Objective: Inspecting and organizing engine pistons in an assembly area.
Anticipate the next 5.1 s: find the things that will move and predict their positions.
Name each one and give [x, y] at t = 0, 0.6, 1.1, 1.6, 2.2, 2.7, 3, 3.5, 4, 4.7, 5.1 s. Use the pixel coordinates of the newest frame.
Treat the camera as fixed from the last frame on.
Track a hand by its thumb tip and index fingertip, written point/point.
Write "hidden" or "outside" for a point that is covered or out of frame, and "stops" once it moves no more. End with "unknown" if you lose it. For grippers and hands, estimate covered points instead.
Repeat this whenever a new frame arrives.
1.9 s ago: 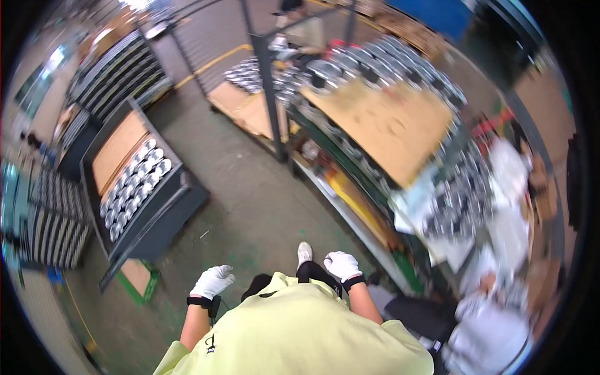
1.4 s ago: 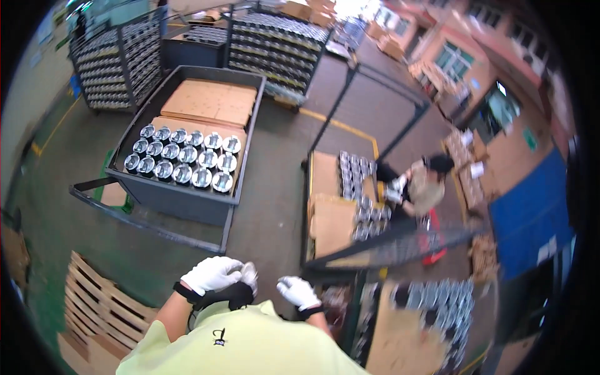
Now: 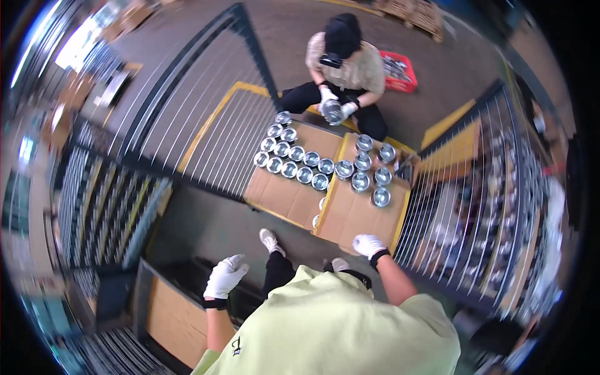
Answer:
metal engine piston: [344, 169] [344, 169] [344, 169] [344, 169] [344, 169] [344, 169] [344, 169] [340, 175] [321, 178] [287, 157] [328, 154]
metal engine piston: hidden hidden hidden [339, 197] [339, 197] [339, 197] [339, 197] [333, 204] [310, 205] [276, 184] [308, 175]
metal engine piston: [363, 161] [363, 161] [363, 161] [363, 161] [363, 161] [363, 161] [363, 161] [360, 165] [361, 165] [344, 238] [294, 332]
metal engine piston: [360, 181] [360, 181] [360, 181] [360, 181] [360, 181] [360, 181] [360, 181] [352, 188] [359, 190] [313, 246] [285, 297]
left hand: [246, 267]/[242, 258] [238, 238]/[235, 243] [223, 227]/[221, 227] [237, 200]/[245, 191] [232, 211]/[233, 209] [243, 233]/[238, 228] [289, 205]/[292, 198] [337, 194]/[339, 184] [314, 191]/[314, 183] [281, 172]/[282, 167] [313, 171]/[320, 166]
right hand: [355, 243]/[356, 244] [305, 261]/[309, 265] [272, 252]/[281, 262] [315, 297]/[308, 301] [294, 242]/[294, 250] [309, 247]/[309, 254] [348, 208]/[352, 201] [354, 178]/[356, 172] [353, 173]/[352, 172] [327, 241]/[330, 243] [286, 313]/[283, 314]

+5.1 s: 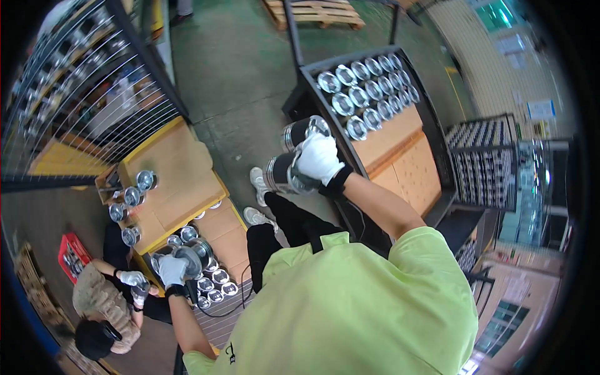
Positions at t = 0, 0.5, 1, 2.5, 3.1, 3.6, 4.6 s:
metal engine piston: [161, 264] [177, 206] [263, 130] [389, 133] [392, 126] [404, 124] [404, 124]
metal engine piston: [190, 260] [206, 228] [276, 175] hidden [379, 140] [392, 132] [392, 132]
metal engine piston: [306, 133] [405, 173] [417, 139] [421, 112] stops
metal engine piston: [286, 174] [380, 189] [401, 147] [413, 117] stops
left hand: [183, 261]/[174, 259] [194, 224]/[187, 218] [275, 158]/[264, 148] [383, 137]/[386, 132] [389, 131]/[385, 130] [441, 91]/[440, 92] outside
right hand: [299, 155]/[303, 156] [394, 183]/[395, 185] [404, 144]/[406, 145] [394, 206]/[393, 206] [397, 201]/[397, 201] [422, 114]/[409, 108] [282, 156]/[258, 128]

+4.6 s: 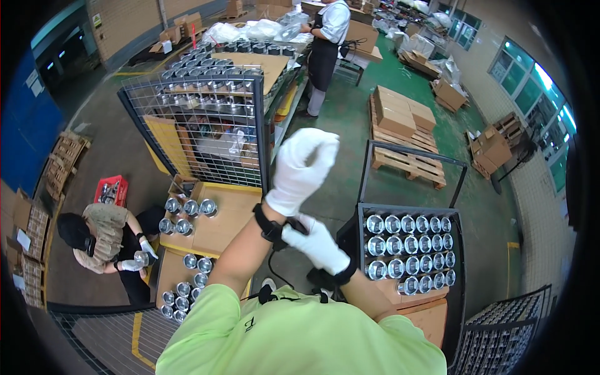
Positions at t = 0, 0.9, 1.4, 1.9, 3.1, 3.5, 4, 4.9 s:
metal engine piston: [191, 207] [191, 207] [191, 207] [191, 207] [191, 207] [191, 207] [195, 210] [215, 203]
metal engine piston: [208, 207] [208, 207] [208, 207] [208, 207] [208, 207] [208, 207] [216, 215] [235, 214]
metal engine piston: hidden hidden hidden hidden hidden [183, 224] [204, 236] [206, 230]
left hand: [330, 146]/[331, 137] [394, 205]/[386, 209] [378, 227]/[375, 216] [359, 204]/[365, 204] [163, 201]/[172, 192] [192, 234]/[191, 234] [205, 240]/[199, 244] [198, 228]/[190, 230]
right hand: [289, 224]/[289, 208] [365, 131]/[365, 120] [405, 129]/[415, 117] [391, 158]/[384, 148] [220, 266]/[212, 266] [230, 262]/[222, 255] [207, 218]/[202, 215] [229, 212]/[228, 211]

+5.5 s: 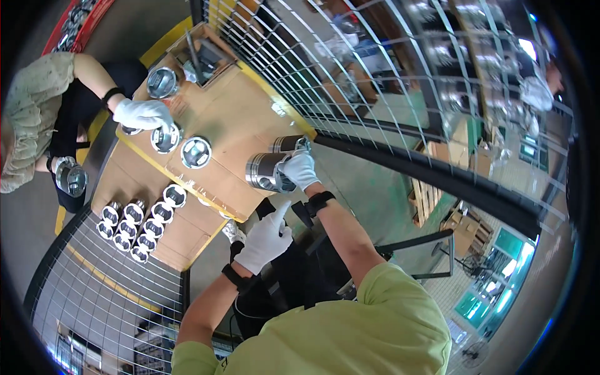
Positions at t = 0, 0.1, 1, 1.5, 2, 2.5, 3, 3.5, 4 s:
metal engine piston: [291, 145] [291, 152] [302, 183] [326, 196] [344, 243] [361, 345] [334, 358] [356, 328] [361, 329]
metal engine piston: [267, 172] [267, 176] [272, 200] [305, 218] [317, 262] [337, 349] [325, 355] [348, 325] [355, 330]
metal engine piston: [166, 138] [166, 138] [166, 138] [165, 138] [168, 164] [210, 217] [334, 289] [377, 325] [361, 338]
metal engine piston: [196, 152] [196, 152] [196, 152] [199, 153] [201, 177] [214, 241] [294, 299] [349, 339] [340, 349]
left hand: [287, 229]/[287, 204] [291, 240]/[291, 213] [220, 222]/[213, 207] [181, 143]/[171, 136] [192, 166]/[184, 161] [211, 224]/[205, 219] [316, 292]/[321, 286] [360, 337]/[365, 332] [346, 343]/[348, 341]
right hand: [283, 157]/[289, 158] [282, 166]/[287, 165] [287, 189]/[293, 188] [315, 213]/[321, 204] [328, 262]/[334, 247] [342, 347]/[342, 344] [328, 354]/[326, 353] [346, 323]/[349, 323] [352, 328]/[354, 326]

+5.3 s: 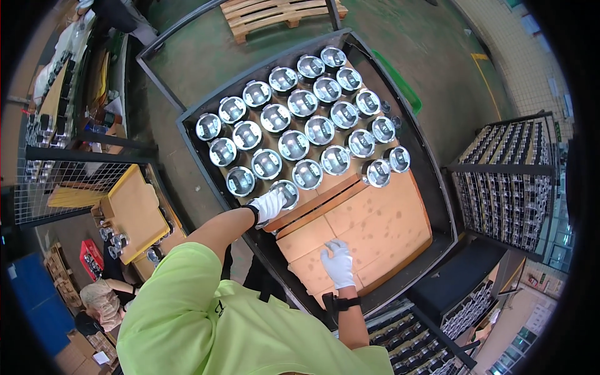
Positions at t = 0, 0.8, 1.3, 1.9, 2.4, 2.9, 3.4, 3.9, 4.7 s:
metal engine piston: [284, 194] [290, 190] [313, 180] hidden hidden hidden hidden hidden hidden
metal engine piston: [153, 257] [153, 257] [153, 257] [153, 257] [153, 257] [167, 241] [171, 256] [95, 284] [55, 260]
left hand: [275, 203]/[279, 194] [162, 252]/[163, 244] [157, 274]/[157, 269] [183, 292]/[187, 291] [204, 293]/[207, 290] [198, 291]/[203, 289] [183, 301]/[185, 299] [106, 305]/[102, 300] [60, 282]/[70, 256]
right hand: [323, 251]/[327, 244] [293, 198]/[291, 198] [304, 197]/[305, 194] [120, 206]/[122, 202] [150, 246]/[153, 245] [168, 248]/[173, 244] [166, 254]/[170, 250] [80, 268]/[87, 277] [34, 221]/[37, 232]

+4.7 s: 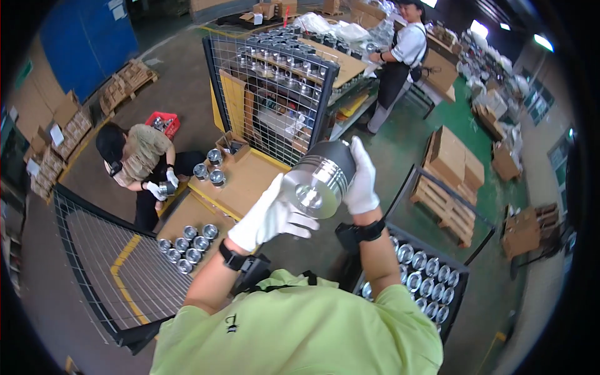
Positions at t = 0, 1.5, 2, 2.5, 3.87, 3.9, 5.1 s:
metal engine piston: [320, 179] [246, 157] [243, 163] [250, 155] [267, 161] [268, 162] [225, 174]
left hand: [276, 177]/[310, 191] [224, 189]/[241, 151] [217, 193]/[241, 155] [261, 200]/[225, 140] [267, 197]/[253, 150] [266, 194]/[254, 149] [194, 167]/[216, 145]
right hand: [355, 143]/[334, 141] [281, 121]/[273, 118] [288, 166]/[298, 125] [294, 150]/[284, 142] [288, 158]/[290, 144] [288, 158]/[291, 143] [236, 207]/[242, 139]

